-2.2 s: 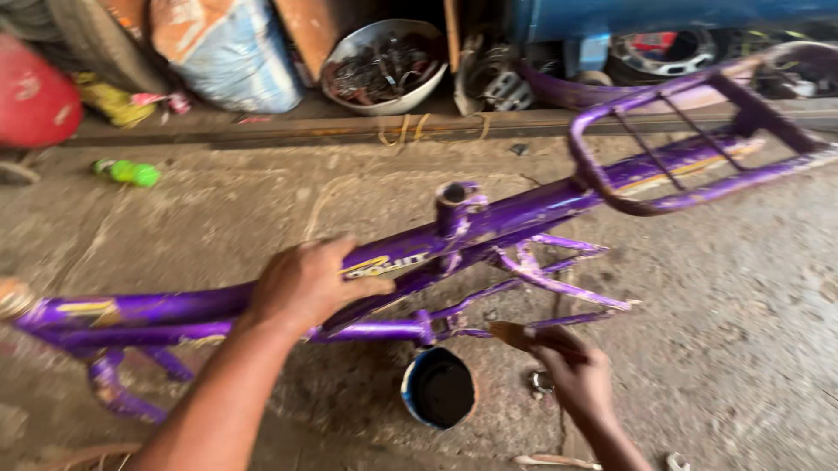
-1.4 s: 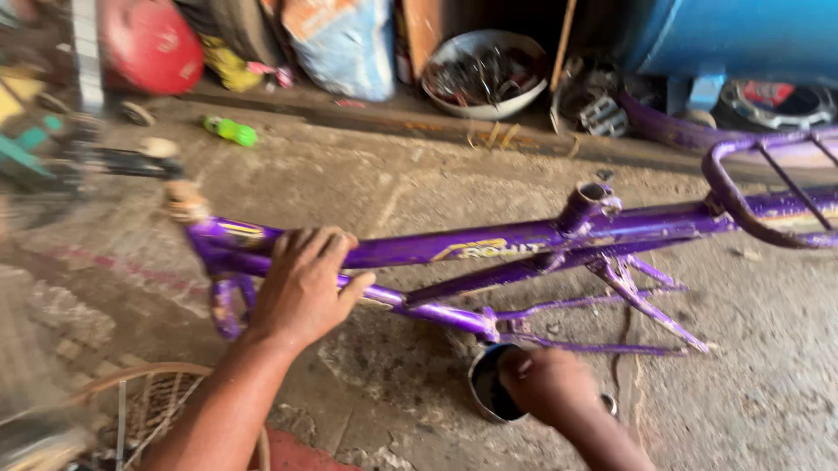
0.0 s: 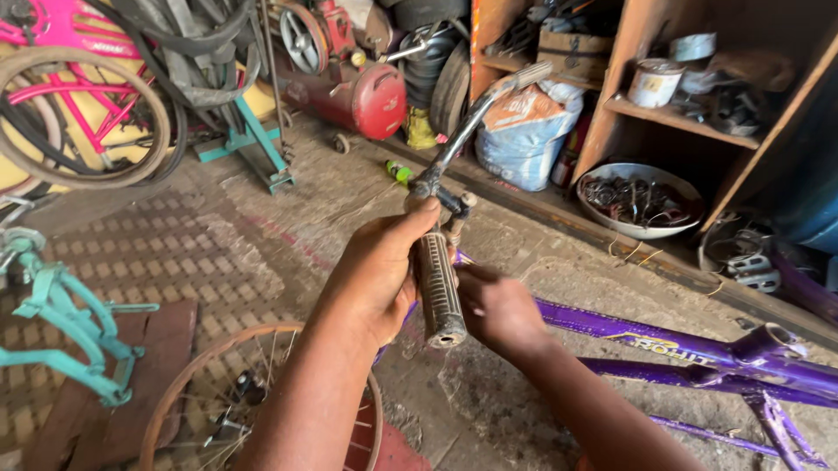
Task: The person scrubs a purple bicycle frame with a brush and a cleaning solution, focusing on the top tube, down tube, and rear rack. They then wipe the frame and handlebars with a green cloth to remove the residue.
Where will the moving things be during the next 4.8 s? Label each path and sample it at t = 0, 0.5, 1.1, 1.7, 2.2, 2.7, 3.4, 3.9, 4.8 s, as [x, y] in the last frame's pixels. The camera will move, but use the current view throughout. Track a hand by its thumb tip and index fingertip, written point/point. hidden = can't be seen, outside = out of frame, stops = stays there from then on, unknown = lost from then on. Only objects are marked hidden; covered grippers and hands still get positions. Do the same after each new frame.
purple bicycle frame with handlebars: [615, 330] [631, 328] [670, 335] [683, 343] [662, 339] [625, 327] [609, 318] [622, 316] [585, 304]
red-handled brush: [471, 290] [512, 333] [519, 343] outside [730, 392] [497, 172] [469, 157] [515, 125] [478, 126]
left hand: [429, 205]/[441, 223] [444, 213]/[455, 232] [456, 226]/[460, 232] [438, 210]/[458, 239] [435, 204]/[460, 220] [411, 199]/[436, 209] [407, 190]/[450, 183] [407, 193]/[438, 202] [452, 191]/[444, 186]
right hand: [458, 299]/[453, 286] [502, 331]/[500, 314] [532, 367]/[534, 353] [657, 458]/outside [752, 382]/[738, 380] [497, 187]/[490, 177] [464, 161]/[461, 158] [497, 152]/[493, 157] [476, 126]/[477, 125]

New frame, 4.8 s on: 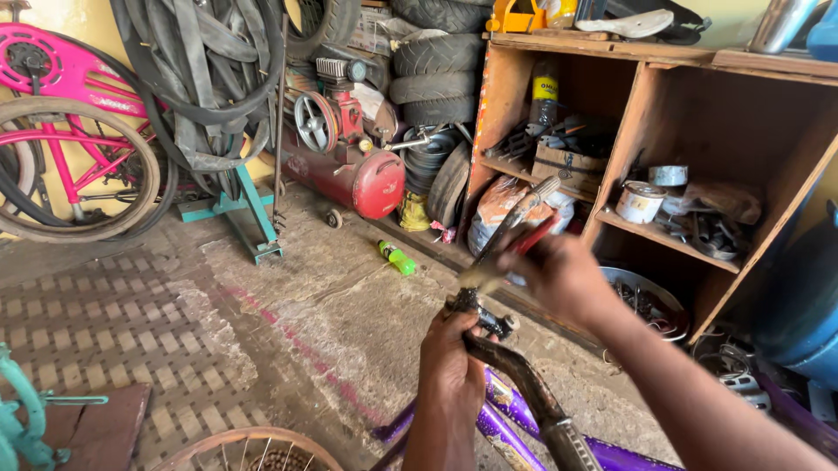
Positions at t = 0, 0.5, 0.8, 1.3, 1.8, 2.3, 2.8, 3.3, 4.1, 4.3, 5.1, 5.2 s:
purple bicycle frame with handlebars: [615, 458] [594, 441] [600, 449] outside outside outside [649, 470] outside outside stops
red-handled brush: [508, 255] [535, 223] [550, 241] [518, 325] [529, 402] [480, 391] [560, 408] [648, 426] outside outside outside outside
left hand: [472, 310]/[462, 301] [473, 314]/[468, 309] [447, 312]/[461, 312] [499, 351]/[484, 336] [458, 356]/[466, 338] [415, 346]/[442, 358] [468, 338]/[471, 329] [497, 384]/[468, 339] outside/[757, 464] outside/[745, 453] outside/[710, 438] outside/[709, 432]
right hand: [507, 255]/[506, 253] [526, 223]/[523, 220] [542, 241]/[539, 241] [531, 332]/[528, 322] [519, 406]/[525, 406] [481, 403]/[482, 390] [529, 381]/[532, 370] [646, 441]/[652, 435] outside outside outside outside

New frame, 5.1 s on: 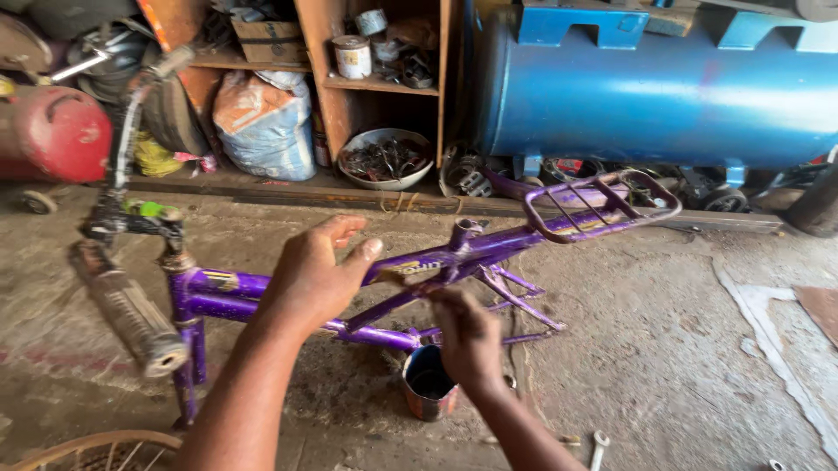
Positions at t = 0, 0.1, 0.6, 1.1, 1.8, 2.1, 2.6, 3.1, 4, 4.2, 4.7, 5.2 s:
red-handled brush: [419, 287] [463, 260] [386, 270] [275, 299] [442, 364] [451, 364] [614, 367] [812, 437] hidden hidden hidden hidden
open tin can of cleaning solution: [429, 382] [429, 382] [429, 382] [429, 382] [429, 382] [441, 386] [622, 393] [768, 451] [768, 451] [768, 451] hidden hidden
green cloth: hidden hidden hidden hidden hidden hidden hidden hidden hidden outside [650, 220] [302, 246]
left hand: [376, 245]/[357, 224] [367, 241]/[349, 219] [251, 258]/[237, 247] [230, 270]/[222, 265] [279, 270]/[261, 256] [347, 255]/[329, 238] [465, 250]/[447, 228] [776, 360]/[770, 311] outside outside [742, 225]/[722, 202] [95, 250]/[95, 235]
right hand: [453, 302]/[442, 295] [482, 282]/[473, 272] [402, 271]/[400, 270] [288, 305]/[287, 296] [446, 352]/[458, 339] [447, 421]/[456, 398] [627, 422]/[630, 416] outside unknown

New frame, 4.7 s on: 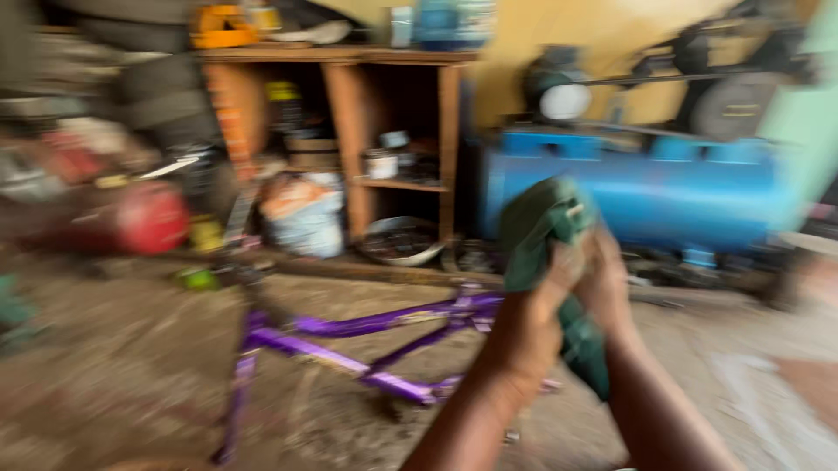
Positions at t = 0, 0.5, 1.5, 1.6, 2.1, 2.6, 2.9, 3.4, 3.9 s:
purple bicycle frame with handlebars: [406, 315] [406, 315] [408, 343] [417, 346] [401, 356] [414, 351] [371, 364] [411, 355] [409, 356]
green cloth: [550, 255] [363, 276] [147, 369] [164, 359] [34, 392] [154, 330] [202, 304] [295, 210] [289, 199]
left hand: [567, 247]/[580, 245] [259, 269]/[248, 265] [185, 402]/[190, 399] [162, 419]/[168, 412] [142, 408]/[139, 416] [165, 384]/[169, 371] [167, 382]/[174, 374] [180, 404]/[184, 386] [179, 395]/[183, 377]
right hand: [546, 239]/[554, 207] [373, 236]/[382, 217] [134, 336]/[137, 355] [144, 310]/[148, 327] [95, 365]/[90, 350] [156, 319]/[145, 319] [219, 278]/[211, 265] [259, 228]/[263, 207] [286, 242]/[280, 224]

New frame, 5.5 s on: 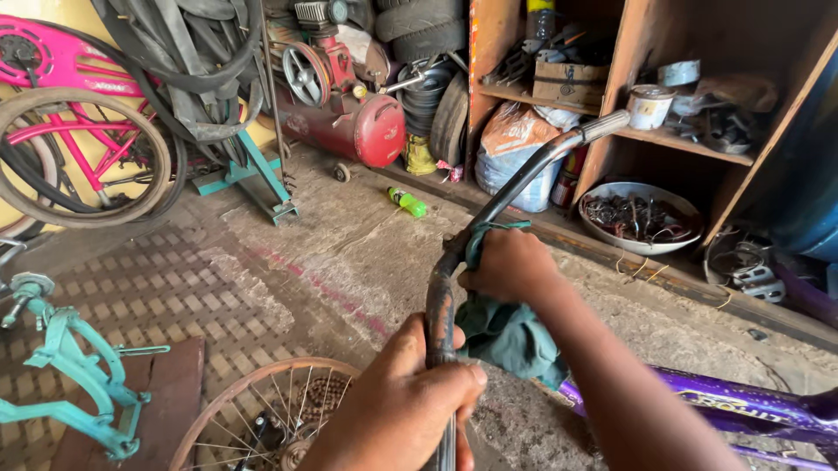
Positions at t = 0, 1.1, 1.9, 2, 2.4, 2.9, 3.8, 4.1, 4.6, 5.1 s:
purple bicycle frame with handlebars: [687, 386] [748, 385] outside [808, 370] [729, 377] [705, 368] [602, 330] [596, 321] [592, 328] [594, 332]
green cloth: [504, 321] [575, 299] [647, 357] [610, 347] [758, 391] [558, 459] [524, 306] [506, 299] [493, 320] [474, 327]
left hand: [474, 372]/[459, 354] [533, 285]/[515, 283] [542, 307]/[527, 292] [539, 303]/[524, 290] [532, 282]/[523, 276] [539, 367]/[531, 386] [525, 289]/[525, 292] [490, 272]/[475, 267] [470, 303]/[466, 283] [465, 318]/[466, 320]
right hand: [471, 279]/[491, 263] [583, 306]/[586, 308] [553, 334]/[575, 303] [527, 336]/[552, 295] [742, 416]/[754, 356] [584, 455]/[580, 353] [471, 213]/[481, 218] [468, 210]/[477, 217] [468, 213]/[478, 222] [461, 215]/[472, 216]

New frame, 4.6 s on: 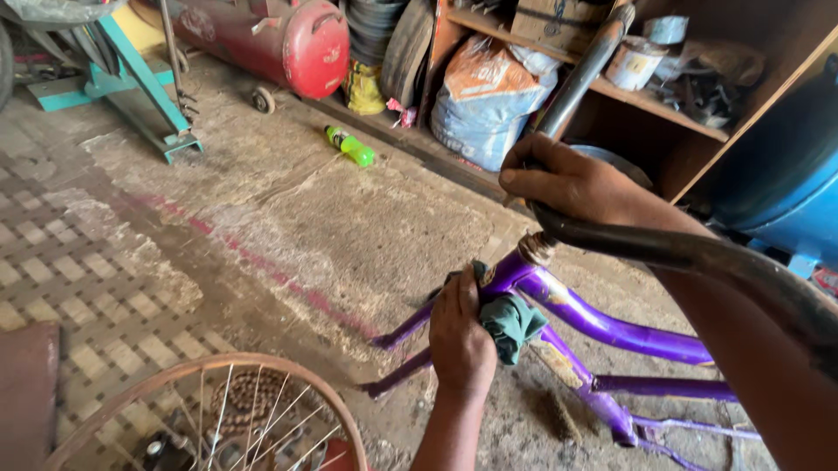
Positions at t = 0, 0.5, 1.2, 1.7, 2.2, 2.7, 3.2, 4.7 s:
purple bicycle frame with handlebars: [661, 344] [663, 349] outside outside outside outside outside outside
green cloth: [504, 318] [457, 313] [757, 301] [628, 255] outside outside outside [742, 159]
left hand: [472, 293]/[467, 267] [449, 304]/[445, 303] [766, 322]/[721, 259] [680, 139]/[608, 139] outside outside outside [814, 150]/[766, 100]
right hand: [502, 174]/[505, 187] [495, 177]/[497, 178] outside outside outside outside outside unknown

